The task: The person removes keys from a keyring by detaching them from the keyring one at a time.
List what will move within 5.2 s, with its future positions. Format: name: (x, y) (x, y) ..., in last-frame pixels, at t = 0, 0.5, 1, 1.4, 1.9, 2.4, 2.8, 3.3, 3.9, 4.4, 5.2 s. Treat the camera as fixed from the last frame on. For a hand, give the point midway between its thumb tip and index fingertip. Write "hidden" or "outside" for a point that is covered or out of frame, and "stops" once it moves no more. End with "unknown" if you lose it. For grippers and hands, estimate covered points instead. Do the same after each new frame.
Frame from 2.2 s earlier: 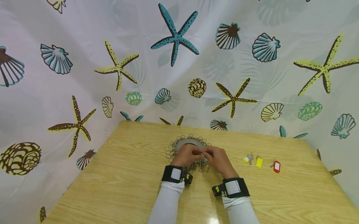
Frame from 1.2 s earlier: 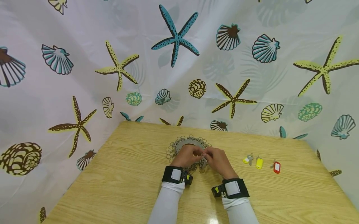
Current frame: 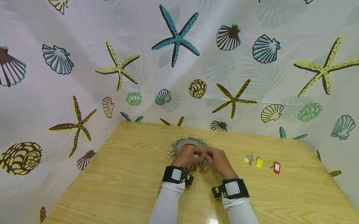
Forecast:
key with blue tag: (205, 157) (205, 158) (204, 158) (204, 158) (206, 156) (215, 152) (221, 149) (233, 153) (239, 158) stops
left hand: (203, 154) (203, 156) (202, 154) (202, 154) (202, 150) (201, 149) (200, 148) (199, 148) (198, 147) (194, 146) (186, 155)
right hand: (203, 153) (203, 152) (202, 153) (202, 153) (204, 150) (214, 144) (222, 141) (237, 144) (241, 151) (240, 149) (188, 167)

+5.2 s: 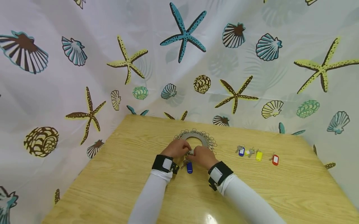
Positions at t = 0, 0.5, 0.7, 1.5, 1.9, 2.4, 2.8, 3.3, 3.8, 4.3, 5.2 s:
key with blue tag: (189, 167) (188, 167) (190, 167) (199, 154) (205, 146) (205, 146) (208, 146) stops
left hand: (190, 147) (191, 146) (191, 146) (196, 146) (202, 151) (201, 148) (203, 148) stops
right hand: (192, 158) (193, 159) (196, 159) (200, 146) (201, 145) (201, 145) (204, 147) stops

